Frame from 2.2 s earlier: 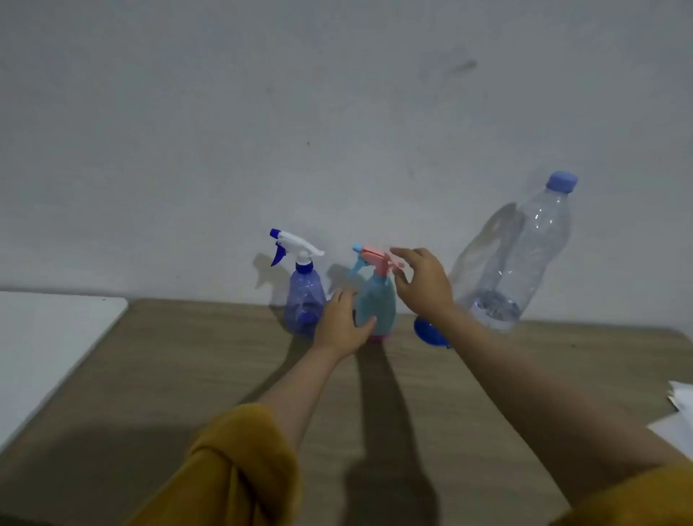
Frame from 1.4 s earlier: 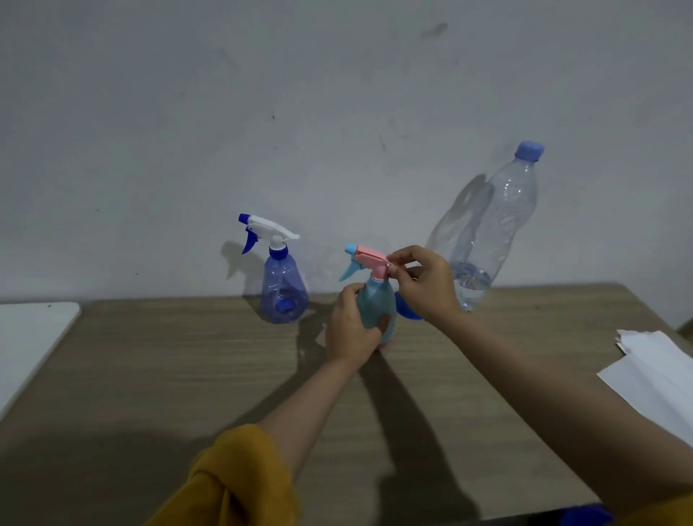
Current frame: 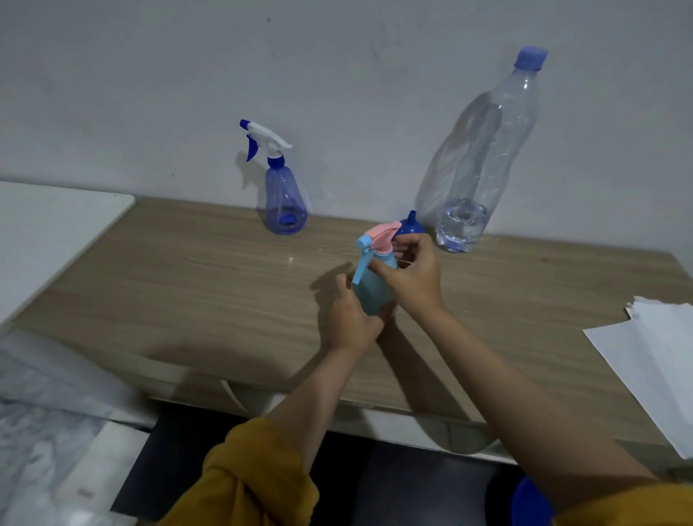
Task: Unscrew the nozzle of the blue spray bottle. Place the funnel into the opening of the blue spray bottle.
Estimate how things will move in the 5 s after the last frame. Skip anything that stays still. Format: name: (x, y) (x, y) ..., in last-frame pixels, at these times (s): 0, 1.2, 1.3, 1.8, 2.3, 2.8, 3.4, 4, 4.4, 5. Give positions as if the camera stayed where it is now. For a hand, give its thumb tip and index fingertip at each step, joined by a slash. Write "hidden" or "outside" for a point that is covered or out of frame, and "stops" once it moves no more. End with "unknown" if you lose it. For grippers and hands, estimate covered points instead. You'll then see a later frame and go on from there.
pink and blue spray nozzle: (378, 239) (380, 241) (383, 239) (405, 160) (436, 203) (415, 291) (420, 294) stops
blue funnel: (410, 227) (410, 227) (410, 227) (410, 227) (410, 227) (410, 227) (401, 236) (406, 220) (421, 192) (383, 232)
left hand: (397, 305)/(357, 280) (398, 307)/(360, 282) (399, 307)/(360, 283) (400, 304)/(359, 278) (397, 305)/(358, 280) (398, 307)/(359, 275) (398, 290)/(366, 257) stops
right hand: (369, 260)/(391, 242) (373, 263)/(381, 245) (378, 265)/(380, 245) (399, 182)/(413, 170) (436, 223)/(448, 227) (423, 294)/(444, 298) (421, 250)/(395, 224) (409, 239)/(399, 206) (423, 190)/(436, 159) (373, 262)/(407, 229)

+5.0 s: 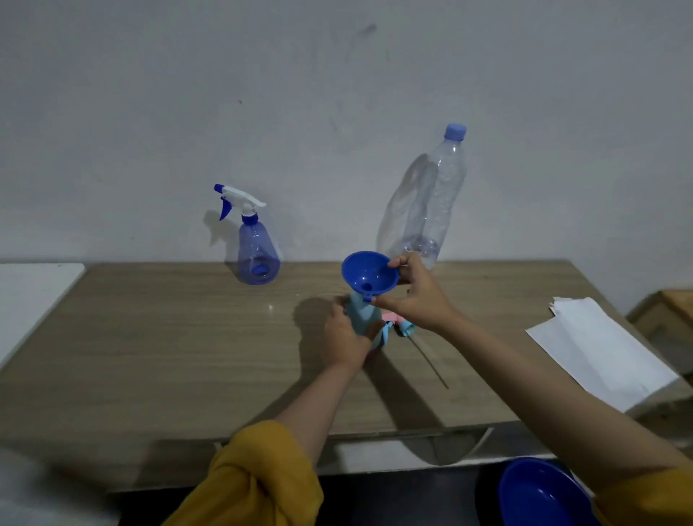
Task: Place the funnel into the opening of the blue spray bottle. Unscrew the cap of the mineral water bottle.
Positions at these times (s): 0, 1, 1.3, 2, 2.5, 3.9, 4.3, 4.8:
clear plastic water bottle: (435, 203) (435, 203) (435, 203) (449, 206) (515, 247) (533, 281) stops
blue bottle cap: (455, 132) (455, 132) (455, 132) (469, 139) (541, 156) (575, 186) (576, 186) (608, 144)
left hand: (384, 319)/(353, 300) (398, 286)/(341, 241) (440, 213)/(383, 172) (474, 190)/(440, 167) (544, 221)/(505, 188) (560, 261)/(524, 228) stops
right hand: (366, 301)/(388, 270) (411, 278)/(409, 241) (442, 212)/(446, 184) (459, 142)/(466, 137) (527, 159)/(537, 147) (564, 197)/(589, 175) (556, 196)/(580, 178) (610, 149)/(615, 122)

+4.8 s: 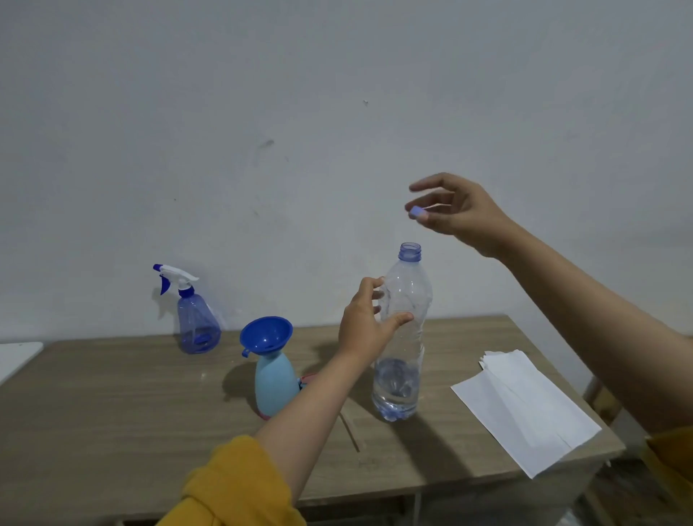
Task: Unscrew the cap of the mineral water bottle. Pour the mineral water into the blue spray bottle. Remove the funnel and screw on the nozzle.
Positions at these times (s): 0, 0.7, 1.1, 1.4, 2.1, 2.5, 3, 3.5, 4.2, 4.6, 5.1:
blue funnel: (266, 336) (266, 336) (266, 336) (266, 336) (260, 332) (256, 334) (258, 334) (261, 333) (263, 334) (262, 334) (253, 331)
clear plastic water bottle: (402, 334) (404, 331) (400, 326) (374, 325) (374, 391) (379, 386) (381, 392) (356, 380) (374, 325) (376, 318) (376, 318)
blue bottle cap: (417, 213) (443, 423) stops
left hand: (414, 313)/(385, 284) (413, 315)/(383, 284) (386, 305)/(353, 274) (305, 321)/(257, 292) (279, 345)/(260, 331) (272, 353)/(254, 331) (274, 351)/(255, 327) (272, 348)/(254, 328) (273, 347)/(252, 322) (269, 364)/(245, 332) (289, 376)/(272, 348)
right hand: (417, 217)/(413, 197) (426, 429)/(442, 426) (399, 317)/(442, 280) (351, 308)/(381, 252) (301, 355)/(278, 300) (302, 368)/(279, 317) (299, 373)/(280, 321) (304, 338)/(299, 269) (357, 303)/(395, 260) (295, 304)/(311, 276) (235, 346)/(249, 305)

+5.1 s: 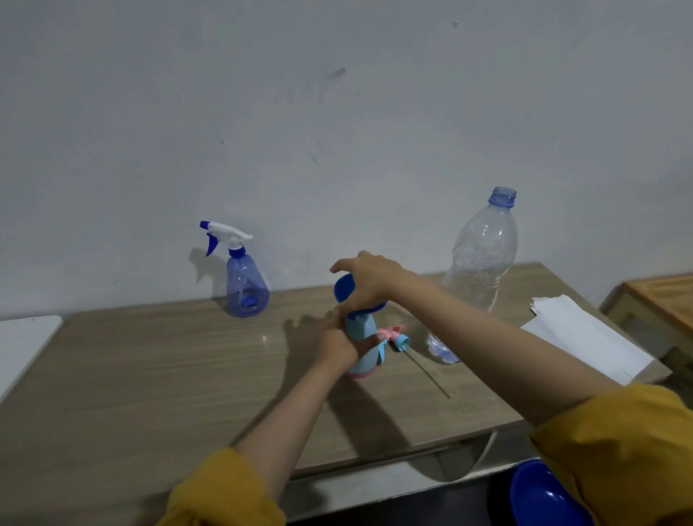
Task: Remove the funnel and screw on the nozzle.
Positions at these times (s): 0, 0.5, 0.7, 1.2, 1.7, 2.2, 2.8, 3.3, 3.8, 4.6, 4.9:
light blue spray bottle body: (363, 339) (360, 340) (350, 348) (347, 350) (347, 349) (348, 346) (348, 348) (347, 347) (341, 356) (342, 353) (339, 351)
pink and blue spray nozzle: (391, 336) (391, 336) (391, 336) (391, 336) (383, 336) (393, 256) (361, 199) (332, 272) (332, 311) (344, 304) (344, 305)
blue funnel: (351, 291) (408, 331) (397, 373) (381, 394) stops
left hand: (386, 333)/(356, 307) (374, 344)/(349, 324) (363, 352)/(339, 329) (358, 353)/(332, 322) (358, 355)/(332, 321) (359, 354)/(333, 323) (359, 354)/(335, 321) (360, 356)/(335, 324) stops
right hand: (333, 307)/(331, 264) (399, 337)/(423, 315) (383, 383)/(408, 353) (403, 375)/(414, 350) (394, 337)/(390, 332) (396, 273)/(402, 239) (352, 223)/(371, 196) (323, 292)/(340, 263) (326, 328)/(340, 299) (327, 329)/(341, 316) (329, 329)/(339, 317)

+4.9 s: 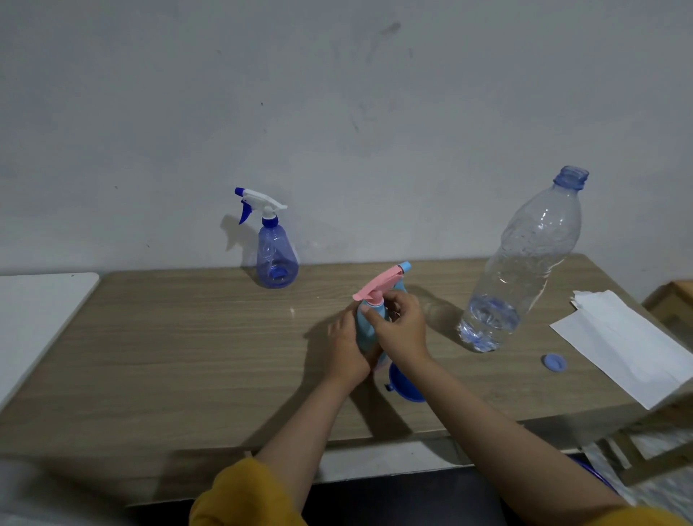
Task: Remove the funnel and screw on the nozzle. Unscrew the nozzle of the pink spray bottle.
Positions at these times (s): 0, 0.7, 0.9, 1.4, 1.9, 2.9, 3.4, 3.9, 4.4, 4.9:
light blue spray bottle body: (368, 330) (364, 333) (364, 332) (357, 331) (354, 335) (344, 485) (376, 481) (307, 482) (303, 367) (338, 301)
pink and blue spray nozzle: (380, 284) (379, 285) (380, 285) (380, 286) (381, 284) (300, 389) (333, 385) (268, 382) (309, 271) (337, 219)
left hand: (392, 340)/(368, 306) (388, 334)/(364, 305) (377, 349)/(365, 303) (373, 342)/(365, 307) (370, 326)/(368, 312) (235, 401)/(204, 370) (226, 411)/(196, 380) (217, 413)/(191, 373) (323, 382)/(290, 314) (366, 318)/(324, 280)
right hand: (364, 307)/(374, 296) (360, 305)/(371, 297) (366, 303)/(365, 301) (362, 302)/(368, 300) (355, 302)/(400, 279) (297, 415)/(290, 407) (336, 410)/(339, 410) (264, 407)/(266, 398) (283, 276)/(303, 268) (335, 229)/(342, 208)

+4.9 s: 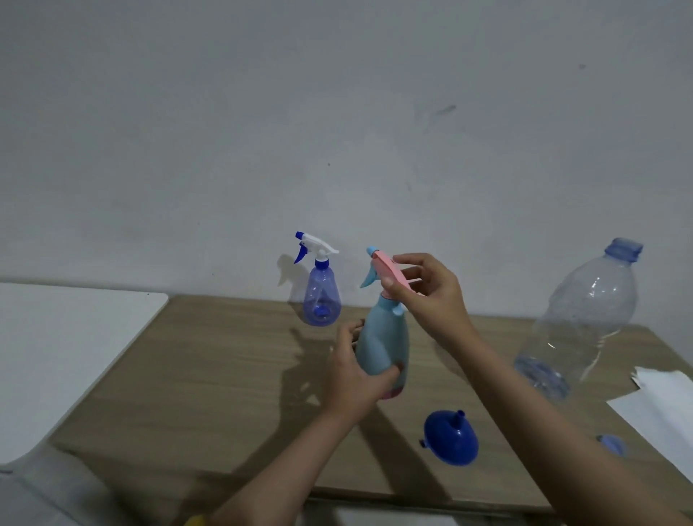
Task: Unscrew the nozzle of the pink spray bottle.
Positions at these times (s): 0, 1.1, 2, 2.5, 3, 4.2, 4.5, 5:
light blue spray bottle body: (383, 346) (395, 285) (398, 298) stops
pink and blue spray nozzle: (388, 270) (390, 254) stops
translucent blue spray bottle with white nozzle: (322, 291) (322, 291) (339, 297) (405, 355) (415, 375) stops
left hand: (406, 367)/(368, 324) (394, 308)/(374, 287) (349, 305)/(330, 286) (420, 370)/(395, 341) (432, 391)/(406, 357) stops
right hand: (385, 278)/(392, 260) (391, 259)/(394, 246) (352, 256)/(344, 251) (425, 307)/(418, 298) (424, 348)/(433, 326) (416, 353)/(433, 324) (421, 355)/(432, 324) (423, 351)/(433, 320)

